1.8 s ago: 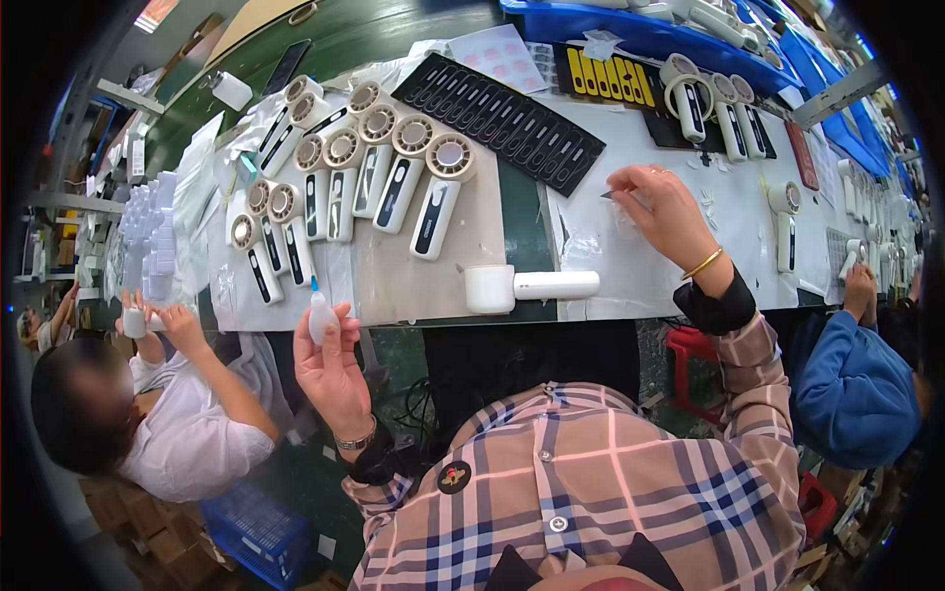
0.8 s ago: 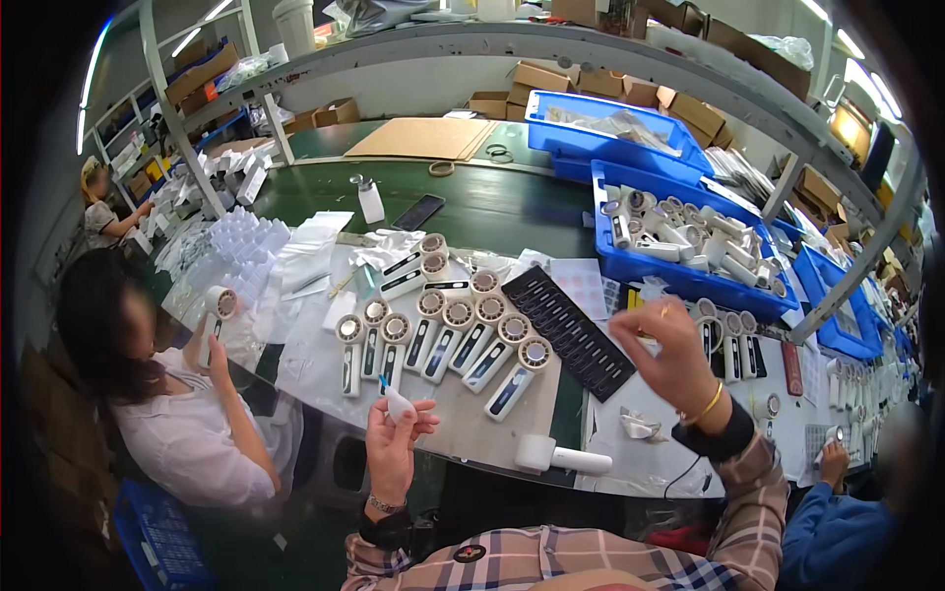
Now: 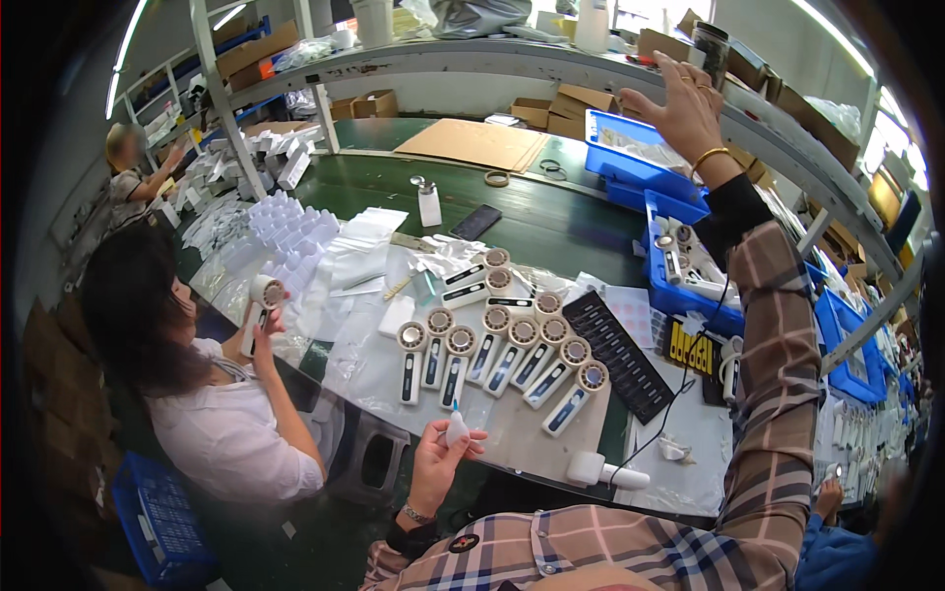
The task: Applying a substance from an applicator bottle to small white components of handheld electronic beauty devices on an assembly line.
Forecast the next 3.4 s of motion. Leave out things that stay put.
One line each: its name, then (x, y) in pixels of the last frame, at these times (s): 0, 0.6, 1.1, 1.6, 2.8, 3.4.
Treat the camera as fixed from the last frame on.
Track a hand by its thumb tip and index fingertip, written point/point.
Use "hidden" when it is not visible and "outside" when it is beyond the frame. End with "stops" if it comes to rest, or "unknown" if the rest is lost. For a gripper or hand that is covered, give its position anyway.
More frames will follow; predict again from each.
white applicator bottle with blue tip: (456, 428) (447, 425) (459, 421) (422, 431) (412, 515) (415, 520)
left hand: (465, 436)/(461, 426) (454, 434)/(451, 424) (468, 430)/(464, 420) (431, 438)/(425, 426) (417, 523)/(409, 510) (420, 527)/(412, 515)
right hand: (627, 89)/(657, 50) (616, 78)/(634, 51) (632, 77)/(637, 56) (549, 314)/(535, 287) (463, 488)/(458, 506) (465, 484)/(463, 509)

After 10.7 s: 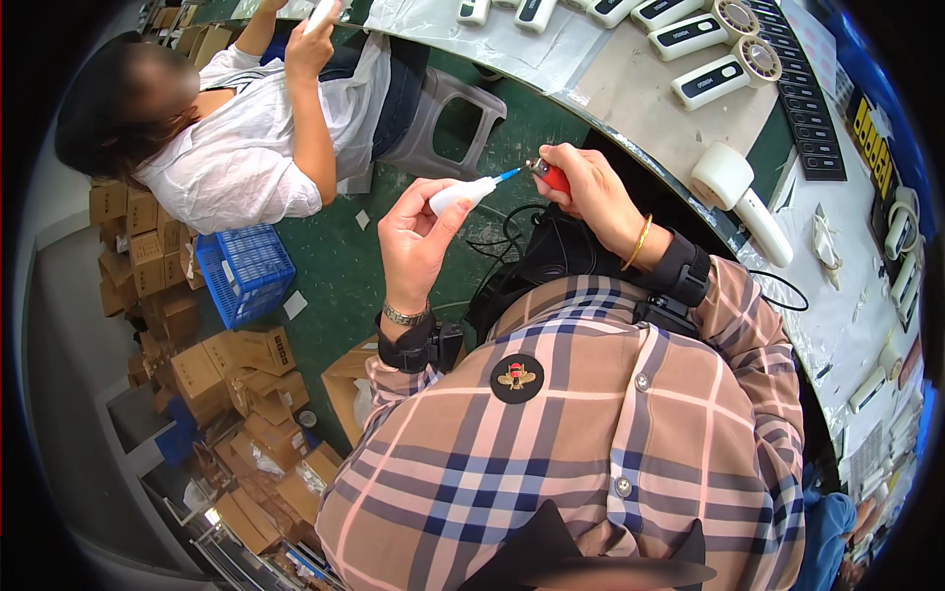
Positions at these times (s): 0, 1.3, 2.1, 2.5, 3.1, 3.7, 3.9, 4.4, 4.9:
white applicator bottle with blue tip: (462, 195) hidden (465, 175) (462, 148) (416, 119) (289, 160) (409, 128) (490, 146) (596, 142)
red lighter: (549, 174) (547, 177) (579, 163) (571, 161) (582, 184) (585, 184) (578, 187) (573, 202) (743, 275)
right hand: (549, 144)/(554, 191) (547, 147)/(551, 194) (579, 116)/(575, 181) (554, 167)/(572, 197) (552, 202)/(574, 204) (557, 198)/(574, 193) (550, 208)/(568, 198) (558, 226)/(554, 198) (730, 300)/(728, 243)

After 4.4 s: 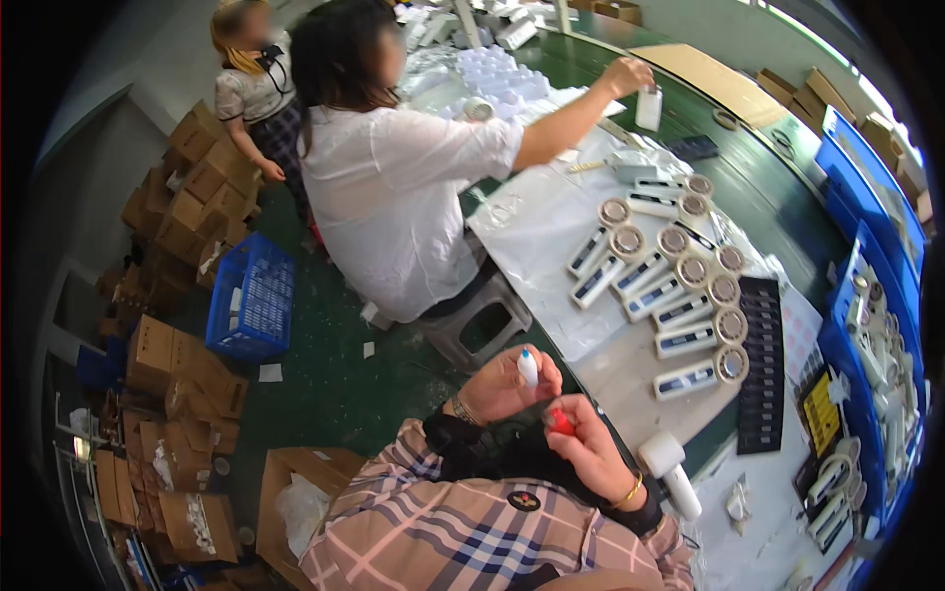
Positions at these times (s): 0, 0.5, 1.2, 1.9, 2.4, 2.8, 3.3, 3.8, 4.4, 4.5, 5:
white applicator bottle with blue tip: (527, 368) (592, 390) (580, 376) (565, 359) (579, 355) (591, 363) (601, 379) (608, 402) (619, 401) (624, 398) (645, 403)
red lighter: (561, 423) (653, 486) (926, 309) hidden hidden hidden hidden hidden hidden hidden hidden
crumpled white cloth with small metal blade: (737, 502) (737, 502) (737, 502) (737, 502) (737, 502) (737, 502) (737, 502) (740, 493) (744, 480) (735, 477) (689, 467)
left hand: (518, 379)/(533, 370) (569, 394)/(592, 381) (574, 381)/(586, 370) (556, 364)/(571, 348) (572, 360)/(586, 346) (579, 374)/(591, 354) (593, 387)/(608, 369) (605, 410)/(617, 394) (615, 410)/(627, 394) (621, 407)/(632, 391) (643, 413)/(654, 395)
right hand: (546, 434)/(550, 416) (641, 500)/(648, 467) unknown

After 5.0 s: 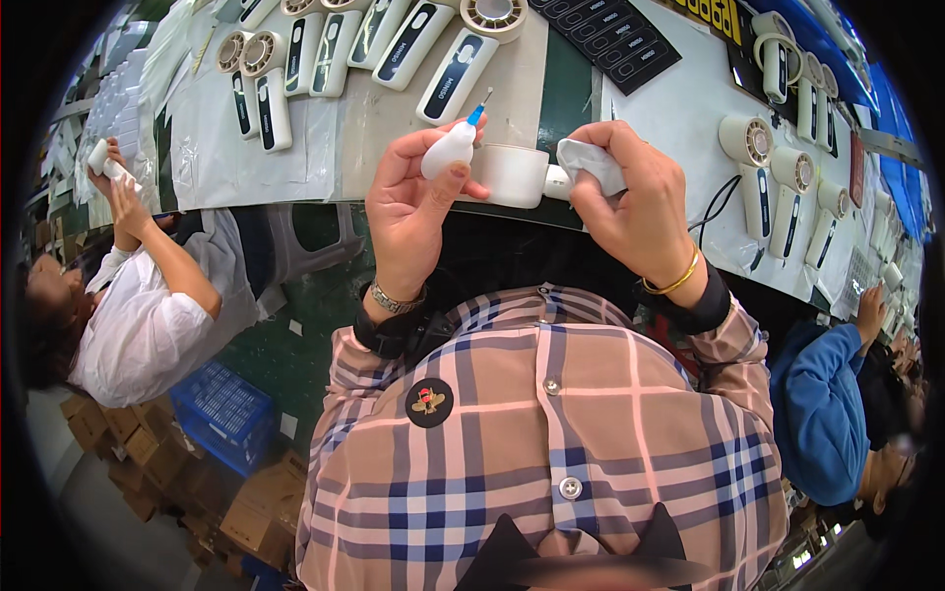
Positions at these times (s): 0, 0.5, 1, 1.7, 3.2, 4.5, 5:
white applicator bottle with blue tip: (449, 151) (445, 152) (450, 168) (424, 157) (424, 165) (420, 184) (419, 185)
crumpled white cloth with small metal blade: (589, 164) (562, 171) (565, 178) (557, 178) (545, 173) stops
left hand: (458, 163)/(451, 131) (454, 164)/(448, 133) (450, 185)/(449, 150) (436, 167)/(428, 139) (428, 180)/(412, 152) (425, 196)/(415, 168) unknown
right hand: (583, 167)/(583, 139) (566, 156)/(577, 137) (583, 167)/(582, 142) (549, 161)/(545, 146) (547, 158)/(540, 146) stops

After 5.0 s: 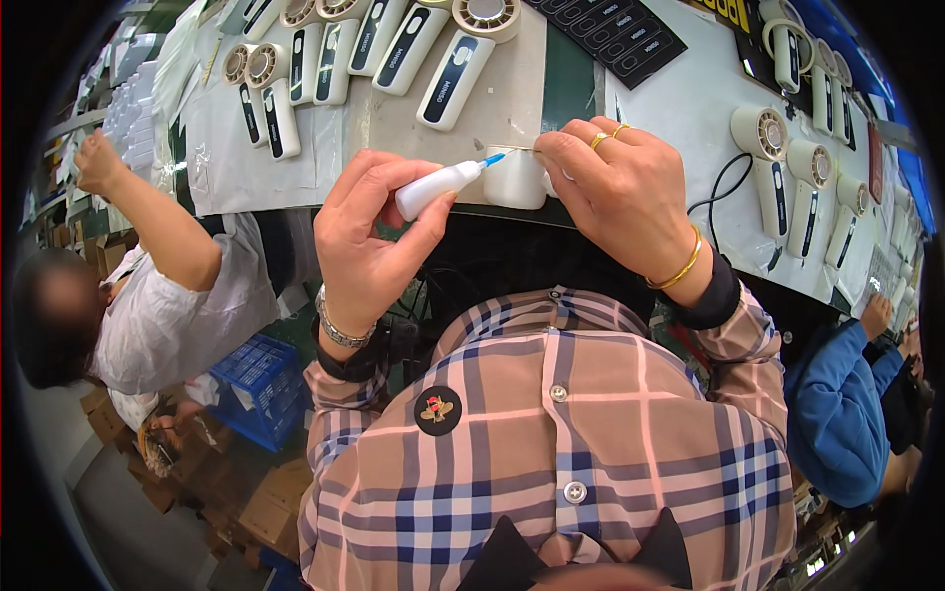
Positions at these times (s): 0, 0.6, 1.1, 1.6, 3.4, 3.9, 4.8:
white applicator bottle with blue tip: (438, 187) (436, 187) (435, 188) (434, 186) (431, 170) (439, 163) (443, 165)

